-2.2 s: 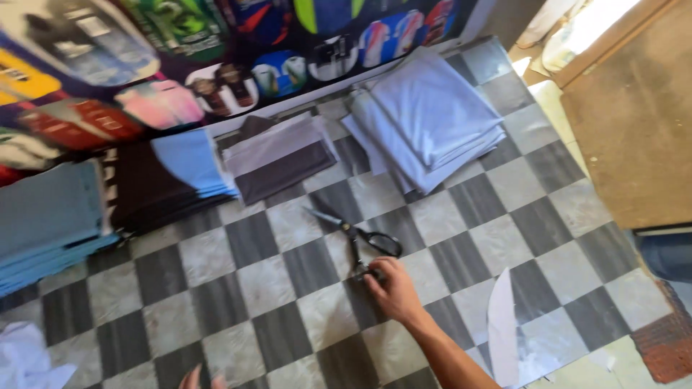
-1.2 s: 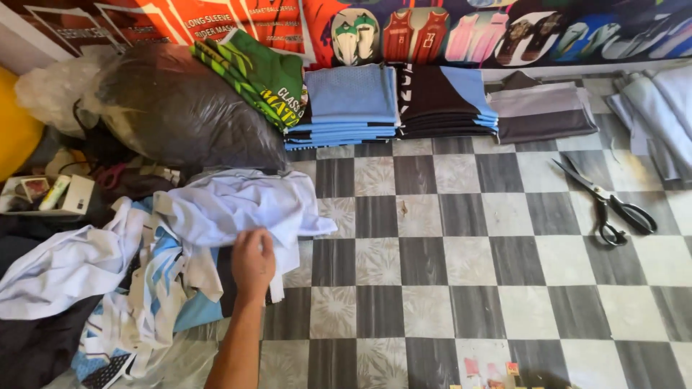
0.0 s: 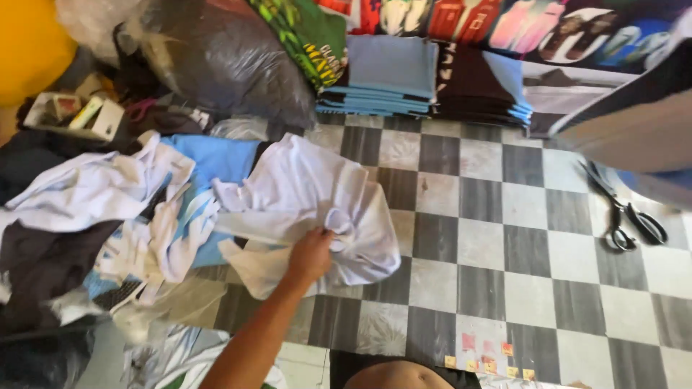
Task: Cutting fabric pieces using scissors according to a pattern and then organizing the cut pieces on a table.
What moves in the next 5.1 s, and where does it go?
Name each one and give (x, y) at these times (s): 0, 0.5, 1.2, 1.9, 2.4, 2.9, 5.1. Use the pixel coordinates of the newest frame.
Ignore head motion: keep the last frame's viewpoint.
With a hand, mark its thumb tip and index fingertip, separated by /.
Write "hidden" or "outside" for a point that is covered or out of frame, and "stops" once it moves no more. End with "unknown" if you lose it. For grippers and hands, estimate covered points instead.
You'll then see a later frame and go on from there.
black-handled tailor scissors: (621, 209) (621, 209) (621, 209) (621, 209) (621, 209) (621, 209) outside
blue printed jersey panel with white backing: (543, 258) outside (527, 325) (652, 361) (602, 329) (546, 293) (446, 278)
crumpled white fabric with black stripes: (308, 216) (251, 197) stops
left hand: (327, 250)/(331, 239) (597, 370)/(594, 240) (411, 246)/(419, 223) (517, 367)/(516, 350) unknown

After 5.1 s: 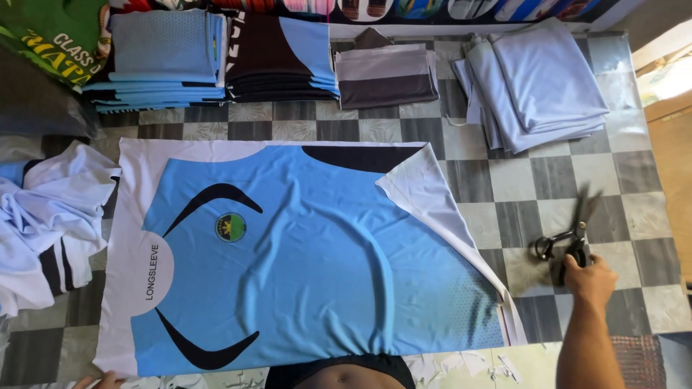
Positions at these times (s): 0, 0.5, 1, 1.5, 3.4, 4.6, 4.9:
blue printed jersey panel with white backing: (308, 257) (306, 253) (304, 251) (303, 261) (288, 200) (300, 255) (302, 263)
left hand: (88, 383)/(84, 378) (141, 368)/(138, 364) (139, 361)/(144, 367) (160, 373)/(167, 371) outside unknown
right hand: (565, 252)/(585, 254) (523, 331)/(554, 331) (478, 354)/(477, 344) (515, 361)/(514, 365) (634, 295)/(630, 298) unknown

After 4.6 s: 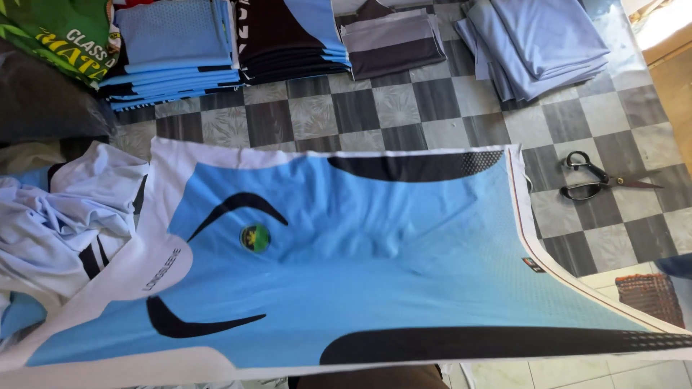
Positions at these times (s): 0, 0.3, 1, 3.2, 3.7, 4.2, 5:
blue printed jersey panel with white backing: (336, 232) (336, 242) (325, 237) (309, 218) (384, 224) (384, 218) (380, 224)

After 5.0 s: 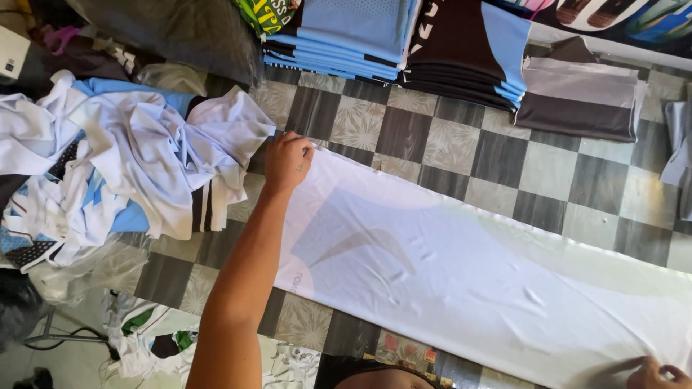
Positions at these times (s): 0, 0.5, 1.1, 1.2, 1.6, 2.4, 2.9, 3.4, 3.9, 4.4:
blue printed jersey panel with white backing: (481, 276) (489, 276) (493, 271) (486, 272) (480, 270) (486, 263) (485, 259) (485, 257) (477, 261) (480, 259)
left hand: (308, 148)/(309, 150) (317, 139)/(317, 142) (325, 140)/(324, 137) (326, 139)/(324, 137) (331, 136)/(330, 134) (331, 134)/(330, 132) (338, 131)/(335, 128) (338, 144)/(337, 135) (332, 130)/(329, 131) (332, 126)/(329, 127)
right hand: (653, 352)/(667, 363) (655, 358)/(656, 360) (483, 208)/(486, 203) (471, 204)/(472, 200) stops

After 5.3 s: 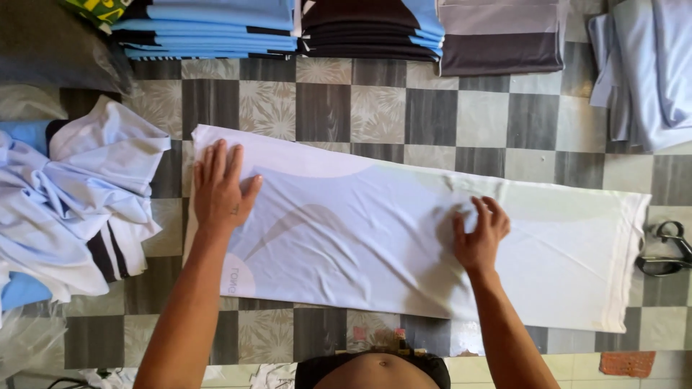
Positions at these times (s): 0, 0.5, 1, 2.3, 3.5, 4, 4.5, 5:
black-handled tailor scissors: (668, 253) (668, 253) (668, 253) outside outside (583, 377) (571, 360) (569, 357)
blue printed jersey panel with white backing: (411, 236) (404, 239) (407, 248) (489, 268) (489, 268) (489, 268) (485, 260) (480, 258)
left hand: (260, 177)/(239, 145) (252, 193)/(229, 163) (224, 266)/(192, 242) (544, 308)/(532, 290) (534, 309)/(533, 291) (435, 302)/(431, 288) stops
right hand: (458, 213)/(474, 198) (550, 227)/(571, 218) (581, 287)/(592, 283) outside outside outside outside/(558, 388) outside

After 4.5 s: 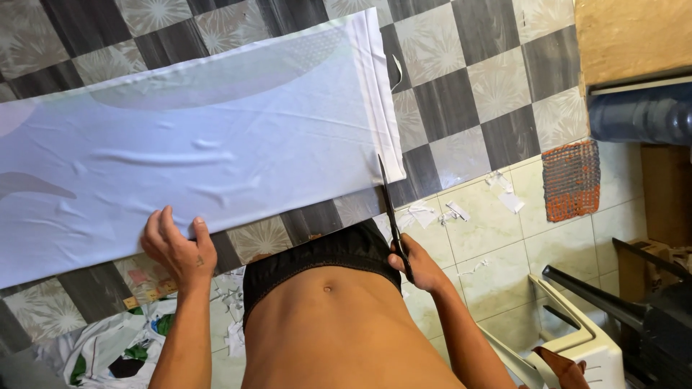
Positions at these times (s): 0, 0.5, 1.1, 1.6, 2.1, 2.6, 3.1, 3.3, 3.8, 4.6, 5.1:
black-handled tailor scissors: (394, 221) (392, 220) (393, 219) (391, 212) (391, 211) (391, 210) (390, 213) (390, 207) (385, 193) (380, 183) (378, 164)
left hand: (197, 220)/(169, 208) (197, 219)/(171, 207) (197, 220)/(170, 207) (197, 220)/(169, 208) (197, 220)/(169, 208) (217, 211)/(191, 198) (372, 182)/(366, 179) (372, 180)/(368, 179) (372, 181)/(370, 179) (367, 189)/(370, 187) (366, 191)/(371, 188)
right hand: (384, 257)/(391, 253) (385, 254)/(394, 257) (386, 253)/(395, 258) (384, 245)/(394, 253) (386, 245)/(396, 253) (385, 243)/(395, 251) (386, 239)/(392, 245) (386, 234)/(393, 240) (376, 224)/(388, 232) (370, 210)/(385, 222) (366, 188)/(382, 204)

